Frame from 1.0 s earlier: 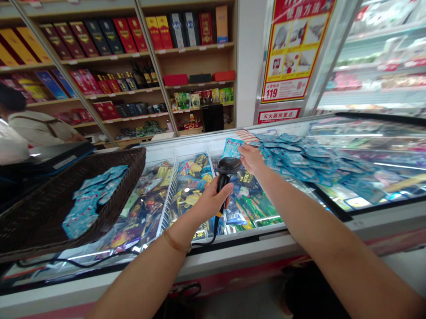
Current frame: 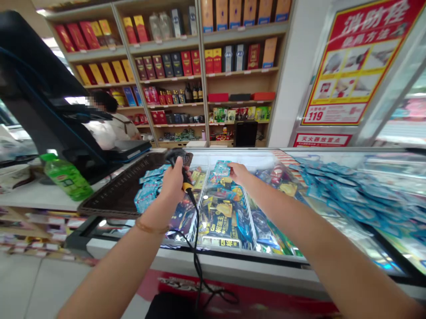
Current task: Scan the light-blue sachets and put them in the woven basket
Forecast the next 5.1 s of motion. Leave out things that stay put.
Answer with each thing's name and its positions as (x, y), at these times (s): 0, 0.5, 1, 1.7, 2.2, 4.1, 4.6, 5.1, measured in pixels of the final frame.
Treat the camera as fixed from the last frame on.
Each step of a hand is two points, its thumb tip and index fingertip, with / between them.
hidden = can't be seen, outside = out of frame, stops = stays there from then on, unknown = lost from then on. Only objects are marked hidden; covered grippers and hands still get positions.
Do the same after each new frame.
black and yellow barcode scanner: (180, 166) (167, 179) (232, 175) (242, 185) (246, 186) (242, 178) (162, 174) (220, 173)
light-blue sachet: hidden hidden hidden (265, 175) (261, 177) (256, 176) (180, 159) hidden
left hand: (184, 153)/(183, 165) (171, 167)/(172, 178) (237, 166)/(235, 177) (252, 182)/(246, 191) (256, 184)/(250, 193) (251, 176)/(245, 185) (169, 165)/(168, 174) (230, 167)/(225, 176)
right hand: (224, 164)/(227, 163) (201, 164)/(203, 160) (278, 175)/(279, 168) (254, 183)/(258, 185) (260, 183)/(267, 177) (256, 169)/(259, 171) (188, 157)/(189, 157) (247, 175)/(246, 168)

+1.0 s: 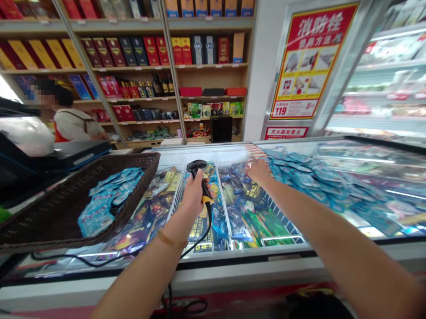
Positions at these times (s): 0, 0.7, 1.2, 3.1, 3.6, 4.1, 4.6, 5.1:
black and yellow barcode scanner: (198, 175) (211, 186) (214, 187) (207, 179) (104, 186) (182, 175) (208, 180) (210, 182)
light-blue sachet: hidden (237, 171) (233, 173) (227, 173) (139, 162) hidden hidden hidden
left hand: (203, 166)/(203, 177) (220, 181)/(215, 191) (224, 183)/(219, 192) (216, 175)/(213, 186) (112, 173)/(115, 185) (192, 169)/(190, 179) (216, 178)/(212, 186) (219, 180)/(213, 187)
right hand: (249, 170)/(249, 163) (226, 180)/(230, 182) (233, 179)/(239, 173) (227, 166)/(230, 168) (150, 160)/(150, 160) (219, 173)/(218, 165) (243, 178)/(250, 172) (226, 178)/(229, 169)

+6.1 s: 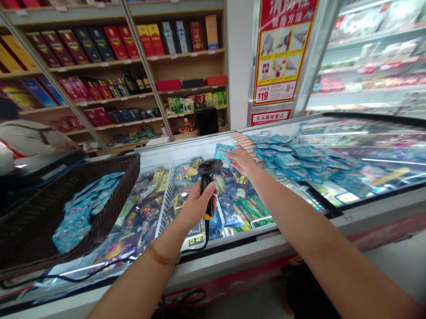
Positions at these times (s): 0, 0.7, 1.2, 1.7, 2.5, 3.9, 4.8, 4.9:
black and yellow barcode scanner: (208, 176) (215, 178) (175, 173) (70, 200) (193, 170) (205, 176) (214, 176) (214, 176)
light-blue sachet: (224, 155) (224, 151) (204, 164) (90, 183) hidden hidden hidden hidden
light-blue sachet: hidden hidden hidden hidden hidden (229, 162) (224, 149) (224, 149)
left hand: (217, 182)/(213, 188) (222, 188)/(217, 194) (182, 167)/(183, 177) (71, 184)/(82, 199) (200, 166)/(198, 176) (213, 177)/(211, 186) (223, 183)/(219, 190) (223, 183)/(220, 191)
right hand: (223, 155)/(228, 153) (224, 149)/(225, 149) (210, 160)/(213, 160) (124, 159)/(130, 159) (239, 162)/(245, 153) (228, 172)/(233, 160) (228, 149)/(226, 149) (227, 149)/(226, 149)

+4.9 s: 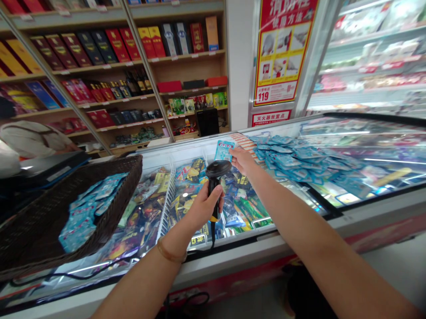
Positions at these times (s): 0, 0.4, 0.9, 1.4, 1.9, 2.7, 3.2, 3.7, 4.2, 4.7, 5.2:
black and yellow barcode scanner: (216, 177) (215, 178) (122, 174) (94, 186) (193, 167) (192, 173) (196, 174) (197, 174) (206, 174) (208, 174) (190, 172)
light-blue sachet: (225, 151) (225, 151) (166, 176) hidden hidden hidden hidden hidden hidden hidden hidden
light-blue sachet: hidden hidden hidden hidden hidden hidden (229, 159) (223, 156) (215, 153) (216, 151) (209, 161)
left hand: (224, 185)/(221, 192) (225, 186)/(221, 190) (133, 165)/(135, 177) (101, 173)/(104, 187) (200, 159)/(198, 170) (200, 167)/(198, 176) (205, 169)/(202, 178) (206, 169)/(203, 178) (215, 174)/(212, 184) (217, 176)/(213, 186) (198, 165)/(196, 177)
right hand: (228, 150)/(227, 150) (227, 150)/(227, 151) (165, 171)/(171, 171) (149, 173)/(149, 171) (240, 162)/(237, 157) (221, 164)/(224, 161) (225, 167)/(236, 156) unknown

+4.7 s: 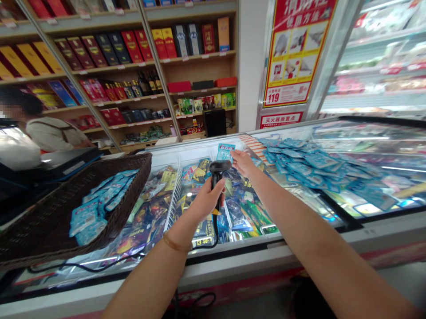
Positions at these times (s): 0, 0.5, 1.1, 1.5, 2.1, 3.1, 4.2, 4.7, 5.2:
black and yellow barcode scanner: (218, 175) (200, 173) (85, 193) (167, 173) (205, 177) (223, 180) (163, 172) (59, 190) (162, 170)
light-blue sachet: (226, 152) (218, 161) hidden hidden hidden hidden hidden hidden hidden
light-blue sachet: (256, 159) (256, 159) (256, 159) (256, 159) (228, 165) (231, 153) (214, 164) (111, 175) hidden
left hand: (227, 178)/(222, 188) (208, 166)/(206, 177) (92, 172)/(98, 186) (174, 164)/(174, 176) (212, 171)/(209, 181) (232, 184)/(227, 190) (170, 162)/(170, 174) (66, 176)/(72, 188) (168, 158)/(168, 170)
right hand: (227, 149)/(229, 155) (219, 157)/(219, 159) (136, 162)/(136, 161) unknown

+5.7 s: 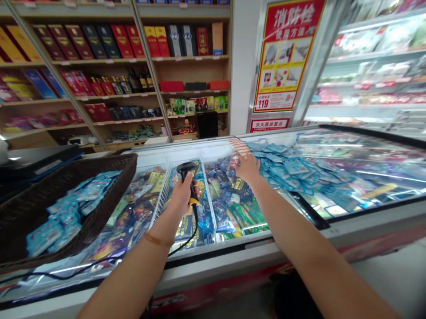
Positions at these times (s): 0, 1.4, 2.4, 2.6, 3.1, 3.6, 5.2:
black and yellow barcode scanner: (188, 176) (193, 177) (204, 178) (205, 179) (140, 167) (94, 188) (180, 179)
light-blue sachet: hidden (214, 159) (216, 157) (216, 157) (177, 163) hidden hidden
left hand: (195, 168)/(192, 178) (202, 175)/(199, 181) (212, 181)/(208, 190) (213, 182)/(208, 190) (146, 155)/(151, 168) (99, 174)/(104, 187) (188, 174)/(187, 182)
right hand: (237, 166)/(240, 157) (217, 155)/(222, 156) (217, 156)/(221, 162) (217, 156)/(221, 162) (178, 161)/(182, 165) (141, 168)/(142, 175) unknown

